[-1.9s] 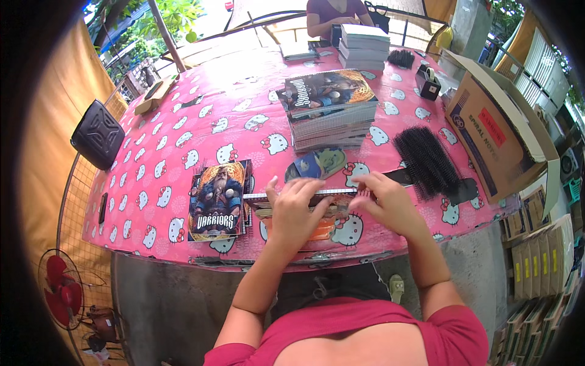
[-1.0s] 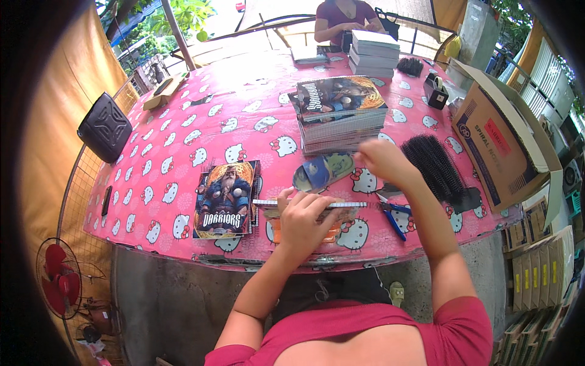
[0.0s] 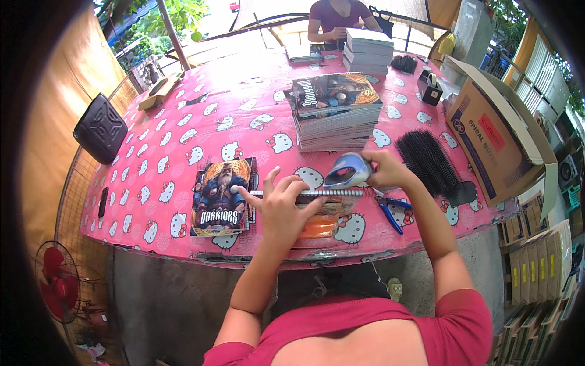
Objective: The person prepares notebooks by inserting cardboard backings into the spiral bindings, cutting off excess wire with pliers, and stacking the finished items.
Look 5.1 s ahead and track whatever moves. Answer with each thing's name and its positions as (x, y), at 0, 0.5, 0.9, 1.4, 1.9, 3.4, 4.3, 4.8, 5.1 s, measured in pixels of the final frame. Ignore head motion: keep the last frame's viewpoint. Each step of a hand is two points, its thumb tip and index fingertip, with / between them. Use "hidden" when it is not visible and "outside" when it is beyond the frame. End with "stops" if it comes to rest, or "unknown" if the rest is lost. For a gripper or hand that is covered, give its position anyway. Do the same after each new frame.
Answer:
blue and green slipper: (348, 171) (325, 156) (308, 161) (303, 172) stops
blue-handled cutting pliers: (390, 209) (390, 209) (390, 209) (390, 209) (390, 209) (390, 209) (393, 209) (395, 209) (363, 238)
Warriors notebook with wolf cover: (318, 201) (314, 198) (305, 196) (304, 196) (291, 200) (274, 204) (299, 201) (262, 186) (288, 195)
black spiral binding coil: (352, 193) (359, 189) (342, 185) (336, 186) (319, 189) (275, 198) (310, 193) (306, 177) (323, 192)
left hand: (323, 199)/(306, 190) (301, 197)/(285, 188) (281, 194)/(261, 178) (283, 191)/(269, 183) (280, 196)/(266, 187) (279, 204)/(264, 184) (270, 204)/(263, 194) (288, 235)/(280, 240) (322, 230)/(317, 228)
right hand: (363, 183)/(354, 168) (342, 173)/(332, 155) (330, 174)/(312, 152) (341, 153)/(336, 131) (297, 223)/(304, 184) (286, 219)/(297, 200) (307, 200)/(313, 169) (388, 220)/(395, 202) (358, 245)/(359, 222)

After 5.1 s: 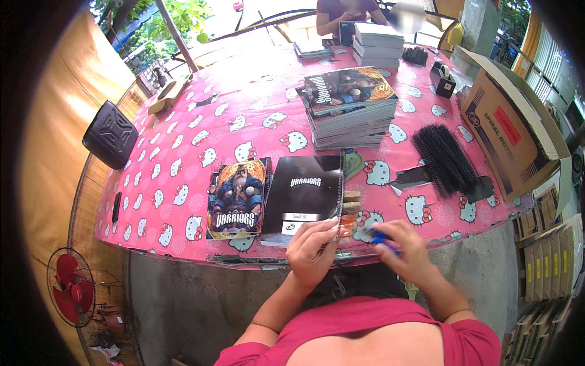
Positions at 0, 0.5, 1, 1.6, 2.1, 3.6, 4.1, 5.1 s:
blue-handled cutting pliers: (382, 240) (354, 252) (415, 214) stops
Warriors notebook with wolf cover: (305, 197) (304, 196) (211, 210) (229, 199) stops
Warriors notebook with bearded warrior cover: (347, 88) (347, 88) (347, 88) (369, 75) (347, 184) (322, 200) stops
black spiral binding coil: (341, 192) (342, 192) (213, 205) hidden hidden hidden hidden hidden
black spiral binding coil: hidden hidden hidden hidden hidden (425, 158) (404, 189) (388, 196)
left hand: (340, 232)/(335, 230) (329, 224)/(331, 221) (145, 160)/(141, 150) (255, 155)/(233, 134) (298, 191)/(297, 177) (365, 200)/(362, 192) (365, 200)/(362, 192) (361, 202)/(360, 191)
right hand: (377, 246)/(378, 223) (364, 241)/(348, 245) (409, 148)/(416, 138) (397, 86)/(408, 78) (366, 204)/(364, 193) (420, 143)/(417, 140) (390, 196)/(390, 184) (376, 199)/(380, 186)

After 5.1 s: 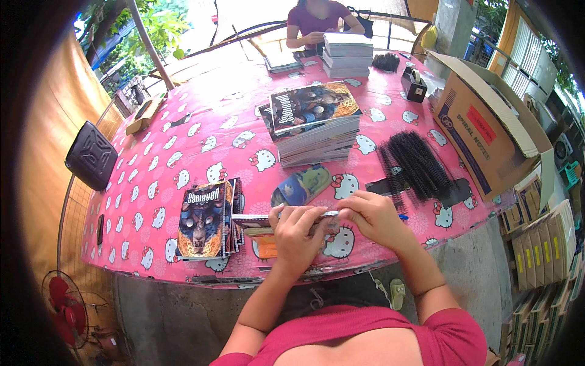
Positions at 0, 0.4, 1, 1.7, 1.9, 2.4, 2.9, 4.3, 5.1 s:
blue and green slipper: (302, 187) (302, 187) (300, 188) (333, 191) (321, 188) (297, 185) (288, 182) (307, 185) (307, 185)
blue-handled cutting pliers: (402, 218) (402, 218) (402, 218) (402, 218) (402, 218) (402, 218) hidden (311, 277) (347, 233)
Warriors notebook with bearded warrior cover: (285, 221) (283, 220) (288, 225) (294, 220) (294, 222) (298, 221) (295, 220) (273, 224) (200, 209)
black spiral binding coil: (352, 212) (345, 212) (361, 219) (347, 212) (344, 212) (324, 209) (307, 209) (309, 220) (168, 211)
left hand: (325, 220)/(323, 209) (326, 219)/(323, 209) (327, 226)/(319, 212) (312, 220)/(299, 213) (294, 220)/(280, 212) (277, 223)/(262, 212) (256, 224)/(244, 207) (307, 257)/(305, 252) (173, 238)/(169, 244)
right hand: (340, 216)/(343, 203) (335, 217)/(340, 206) (319, 186)/(317, 175) (352, 197)/(341, 171) (342, 199)/(332, 181) (316, 196)/(304, 177) (294, 204)/(282, 186) (330, 277)/(333, 254) (361, 223)/(370, 211)

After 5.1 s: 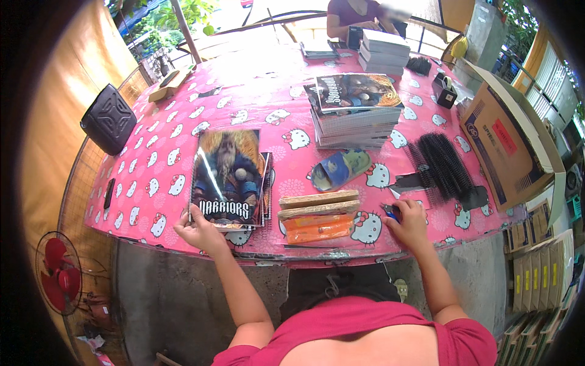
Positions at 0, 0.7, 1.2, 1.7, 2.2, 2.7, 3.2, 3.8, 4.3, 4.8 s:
blue-handled cutting pliers: (391, 213) (405, 219) stops
Warriors notebook with bearded warrior cover: (228, 178) (228, 191) stops
Warriors notebook with wolf cover: (357, 92) (392, 84) (330, 196) (338, 197) (337, 196) (336, 196) (337, 198) (332, 198) (334, 197) (325, 197)
black spiral binding coil: hidden hidden hidden hidden (422, 161) (405, 200) (411, 200) (399, 204) (401, 191) (395, 198)
left hand: (195, 204)/(190, 210) (299, 187)/(273, 164) (297, 200)/(266, 174) (325, 203)/(292, 167) (344, 201)/(344, 175) (308, 201)/(270, 176) (303, 200)/(273, 178) (286, 189)/(269, 175) (316, 192)/(292, 167) (371, 200)/(368, 194)
right hand: (389, 212)/(399, 202) (416, 99)/(422, 96) (361, 216)/(358, 192) (401, 157)/(404, 152) (412, 150)/(413, 146) (378, 204)/(387, 197) (393, 197)/(398, 191) (383, 210)/(386, 201) (394, 191)/(390, 188) (387, 199)/(383, 191)

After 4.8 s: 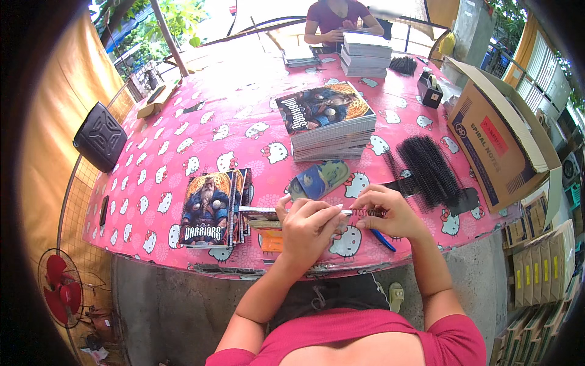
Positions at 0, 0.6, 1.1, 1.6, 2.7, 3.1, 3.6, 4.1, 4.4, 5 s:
blue and green slipper: (319, 179) (319, 179) (319, 179) (318, 181) (361, 185) (345, 171) (317, 177) (290, 196) (290, 196) (311, 179)
Warriors notebook with wolf cover: (294, 215) (294, 215) (296, 216) (297, 224) (298, 218) (303, 214) (300, 213) (295, 212) (298, 212) (307, 218)
black spiral binding coil: (367, 212) (366, 212) (364, 215) (369, 222) (362, 214) (347, 204) (336, 206) (306, 205) (317, 203) (338, 205)
left hand: (340, 216)/(337, 210) (338, 216)/(331, 208) (330, 219)/(325, 210) (333, 228)/(327, 212) (304, 218)/(290, 207) (289, 215)/(274, 203) (276, 212)/(263, 203) (281, 210)/(265, 206) (281, 211)/(265, 206) (285, 219)/(271, 206)
right hand: (359, 214)/(354, 206) (360, 216)/(354, 203) (348, 218)/(354, 203) (342, 185)/(338, 168) (350, 197)/(348, 181) (337, 198)/(327, 177) (320, 196)/(312, 176) (289, 219)/(299, 163) (297, 259)/(304, 208) (336, 188)/(333, 171)

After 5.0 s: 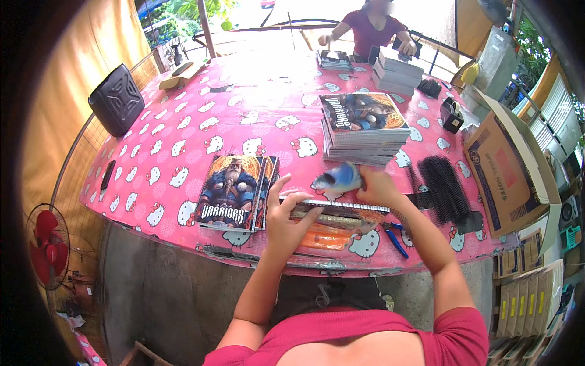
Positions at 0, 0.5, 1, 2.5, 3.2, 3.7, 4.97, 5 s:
blue and green slipper: (339, 178) (335, 174) (334, 173) (355, 185) stops
blue-handled cutting pliers: (394, 234) (394, 234) (394, 234) (357, 269) (396, 233) stops
Warriors notebook with wolf cover: (340, 212) (334, 209) (333, 209) (300, 207) (214, 194) (225, 191) stops
Warriors notebook with bearded warrior cover: (363, 113) (363, 113) (363, 113) (363, 113) (363, 113) (393, 104) (335, 208) (335, 208)
black spiral binding coil: (361, 207) (354, 205) (344, 202) (338, 207) hidden hidden hidden hidden
left hand: (318, 211)/(308, 196) (305, 205)/(289, 184) (290, 201)/(286, 187) (326, 239)/(324, 236) (217, 123)/(217, 119) (256, 160)/(247, 146) (366, 225)/(342, 183) (369, 224)/(349, 182)
right hand: (362, 191)/(362, 174) (349, 190)/(343, 173) (352, 188)/(352, 168) (356, 252)/(339, 254) (410, 125)/(414, 125) (421, 121)/(431, 119) (415, 173)/(420, 170) (416, 171)/(420, 169)

